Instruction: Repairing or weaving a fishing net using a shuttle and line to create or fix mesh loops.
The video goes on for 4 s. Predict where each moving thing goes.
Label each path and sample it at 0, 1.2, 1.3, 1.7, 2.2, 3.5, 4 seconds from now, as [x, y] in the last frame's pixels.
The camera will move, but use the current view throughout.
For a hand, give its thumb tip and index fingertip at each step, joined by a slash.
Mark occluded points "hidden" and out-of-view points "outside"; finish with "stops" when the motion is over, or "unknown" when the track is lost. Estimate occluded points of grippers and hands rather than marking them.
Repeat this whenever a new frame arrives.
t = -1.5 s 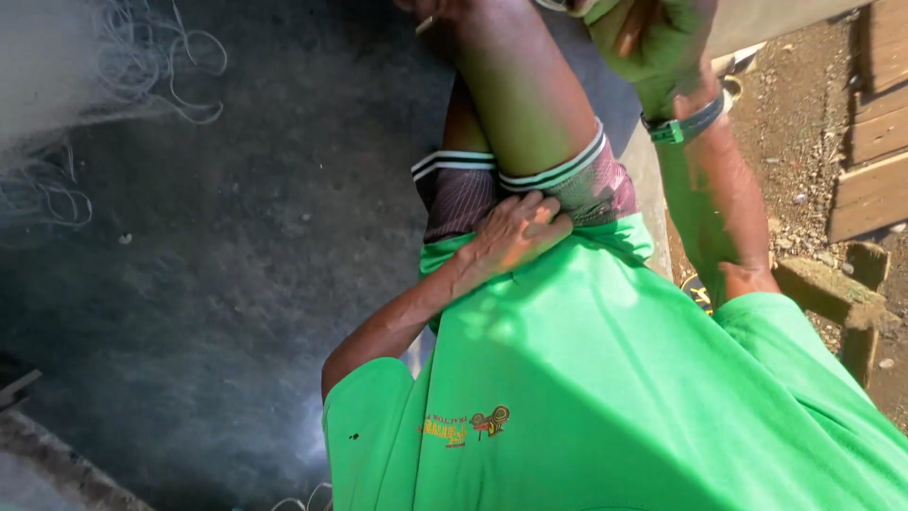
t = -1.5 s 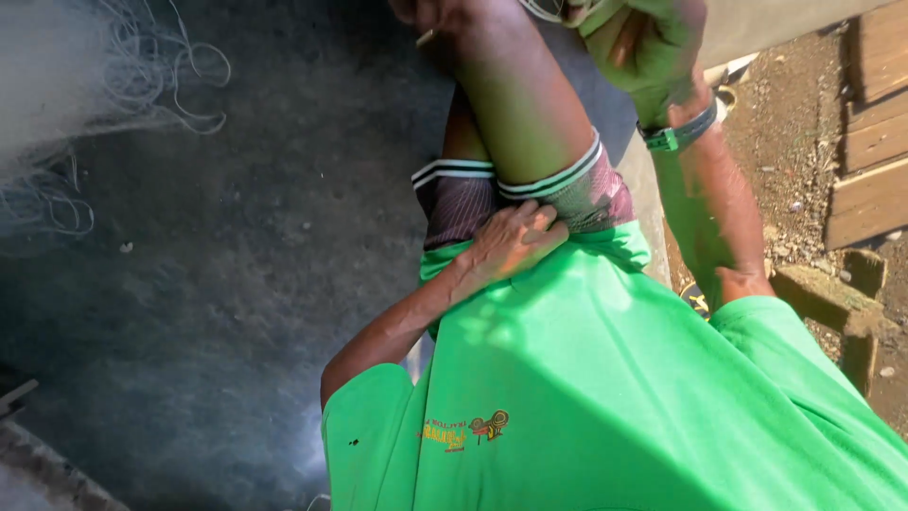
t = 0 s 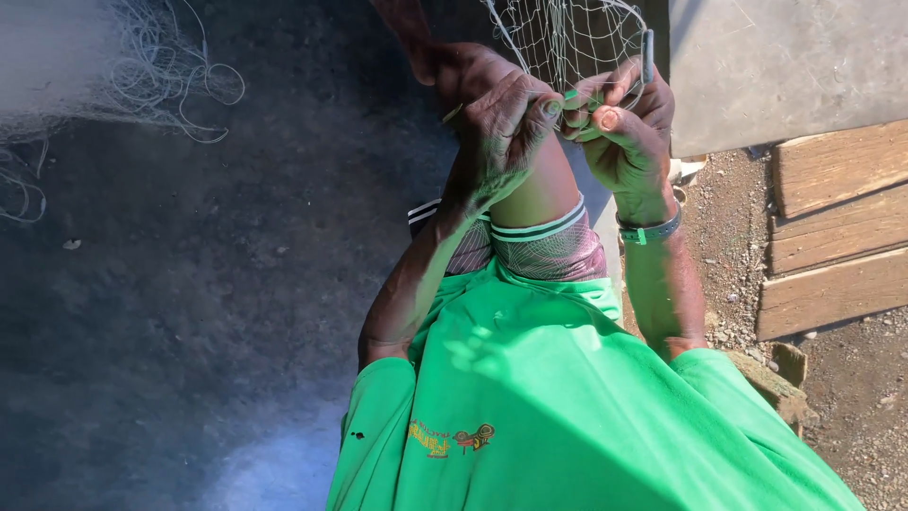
white mesh fishing net: [567, 45] outside outside outside outside outside outside
thin netting shuttle: hidden [614, 419] [619, 425] [498, 257] [504, 275] stops
left hand: [548, 99]/[552, 101] [619, 417]/[584, 396] [624, 426]/[595, 409] [576, 294]/[551, 291] [517, 111]/[546, 97] [122, 203]/[117, 159] [71, 252]/[71, 213]
right hand: [598, 115]/[613, 99] [610, 39]/[626, 20] [612, 36]/[627, 13] [649, 23]/[665, 7] [593, 44]/[596, 31] outside outside

